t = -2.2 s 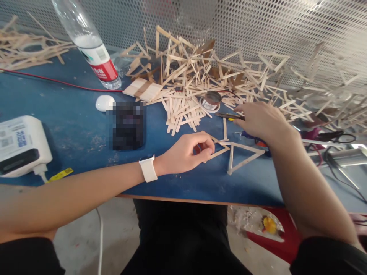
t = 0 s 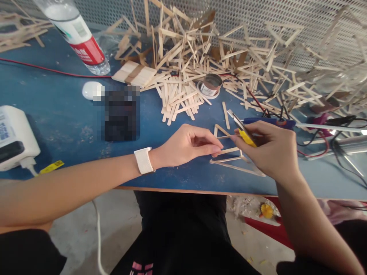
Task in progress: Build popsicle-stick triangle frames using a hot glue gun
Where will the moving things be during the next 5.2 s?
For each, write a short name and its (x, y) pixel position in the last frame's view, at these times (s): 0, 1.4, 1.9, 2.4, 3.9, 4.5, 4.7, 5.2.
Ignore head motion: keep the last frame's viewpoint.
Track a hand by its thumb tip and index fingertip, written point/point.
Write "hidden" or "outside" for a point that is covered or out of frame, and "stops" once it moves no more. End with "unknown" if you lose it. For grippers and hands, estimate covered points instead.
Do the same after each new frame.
yellow utility knife: (245, 135) (295, 121) (295, 152) (257, 162) (269, 148) (262, 147) (260, 146) (263, 148)
popsicle-stick frame of joined triangles: (231, 150) (219, 131) (222, 129) (224, 127) (225, 131) stops
left hand: (224, 151)/(224, 152) (221, 147)/(222, 148) (226, 141)/(224, 142) (232, 146)/(226, 141) (220, 139)/(229, 137) (222, 142)/(222, 146) stops
right hand: (233, 137)/(236, 134) (244, 125)/(254, 127) (247, 134)/(254, 126) (226, 146)/(223, 143) (226, 141)/(229, 139) (224, 141)/(231, 139) stops

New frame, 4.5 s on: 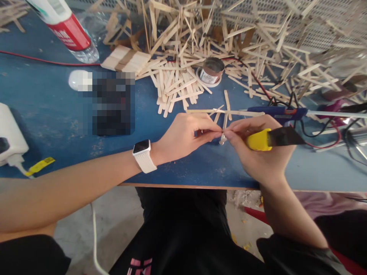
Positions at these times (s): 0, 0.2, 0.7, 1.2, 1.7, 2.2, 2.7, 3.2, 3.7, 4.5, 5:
yellow utility knife: (267, 139) (265, 139) (269, 141) (274, 145) (246, 193) (250, 186) (251, 183) (254, 184) (251, 182) (245, 178) (246, 181)
left hand: (222, 134)/(222, 139) (224, 136)/(223, 140) (223, 135)/(221, 142) (221, 136)/(219, 142) (218, 137)/(212, 145) (219, 139)/(212, 148) (214, 143)/(209, 153) (215, 152)/(216, 153) (213, 149)/(211, 153) (208, 142)/(203, 151) (211, 145)/(205, 155)
right hand: (225, 133)/(232, 131) (225, 133)/(235, 128) (224, 135)/(235, 130) (229, 132)/(237, 131) (238, 169)/(223, 181) (238, 161)/(222, 177) (240, 163)/(222, 174) (238, 171)/(242, 192) (237, 170)/(242, 192) (235, 165)/(218, 171) (233, 165)/(218, 171)

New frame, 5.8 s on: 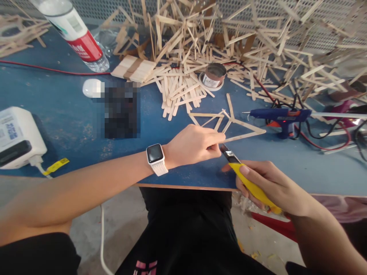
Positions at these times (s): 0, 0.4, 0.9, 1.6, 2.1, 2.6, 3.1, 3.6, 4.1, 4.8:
left hand: (212, 142)/(208, 151) (215, 145)/(210, 154) (216, 147)/(209, 156) (214, 142)/(209, 153) (221, 149)/(212, 156) (220, 149)/(210, 156) (212, 140)/(205, 151) (219, 145)/(209, 155) (222, 148)/(212, 155) (212, 141)/(207, 151)
right hand: (238, 167)/(223, 174) (237, 166)/(222, 173) (236, 166)/(221, 173) (238, 168)/(223, 174) (237, 168)/(222, 175) (237, 169)/(224, 178) (240, 169)/(224, 176) (239, 170)/(228, 182) (238, 168)/(247, 195) (244, 165)/(231, 176)

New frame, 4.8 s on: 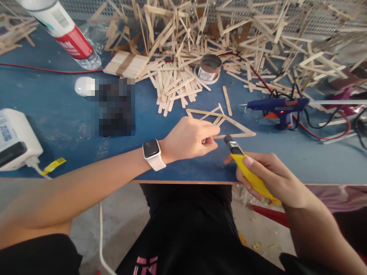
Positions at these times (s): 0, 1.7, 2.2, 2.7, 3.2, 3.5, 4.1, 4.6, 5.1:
yellow utility knife: (251, 174) (262, 146) (264, 147) (262, 142) (274, 134) (224, 82) (210, 91) stops
popsicle-stick frame of joined triangles: (220, 124) (220, 125) (222, 126) (220, 126) (220, 124) (217, 125) (218, 128) (225, 114) (215, 114)
left hand: (207, 135)/(203, 145) (222, 137)/(222, 145) unknown
right hand: (240, 158)/(228, 169) (226, 144)/(227, 147) (229, 145)/(227, 146) (229, 142)/(224, 144) (237, 136)/(239, 137) (212, 91)/(215, 81) (238, 139)/(233, 132) (225, 98)/(225, 88) (206, 94)/(215, 88)

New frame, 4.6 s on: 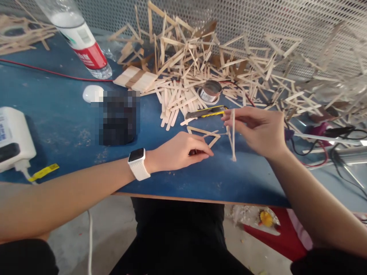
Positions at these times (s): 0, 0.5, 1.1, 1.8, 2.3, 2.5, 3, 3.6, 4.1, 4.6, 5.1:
popsicle-stick frame of joined triangles: (225, 136) (216, 135) (210, 135) (216, 132) (215, 133) (214, 130) (214, 131) (216, 133) (216, 135) (215, 133) (217, 137)
left hand: (208, 156)/(213, 159) (209, 159)/(211, 163) (208, 158)/(209, 161) (207, 156)/(211, 159) (207, 151)/(206, 158) (207, 151)/(205, 157) (206, 149)/(207, 151) (205, 153)/(208, 159) (204, 155)/(206, 161) (204, 155)/(205, 160) (200, 154)/(207, 161)
right hand: (225, 122)/(226, 114) (209, 117)/(217, 113) (223, 138)/(217, 120) (220, 138)/(223, 134) (220, 137)/(223, 131) (220, 135)/(222, 131) (221, 136)/(222, 131) (223, 138)/(223, 132) (219, 137)/(222, 133) stops

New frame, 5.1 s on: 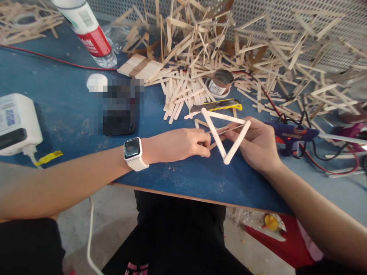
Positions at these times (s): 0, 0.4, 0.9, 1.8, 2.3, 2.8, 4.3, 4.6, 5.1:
left hand: (203, 150)/(210, 159) (202, 150)/(208, 158) (202, 149)/(205, 157) (200, 143)/(204, 157) (200, 145)/(205, 159) stops
right hand: (225, 132)/(228, 130) (225, 133)/(228, 131) (225, 132)/(228, 130) (225, 132)/(229, 131) (227, 132)/(230, 129) (226, 133)/(228, 130) (226, 132)/(229, 130) (228, 138)/(229, 130) (246, 139)/(250, 122)

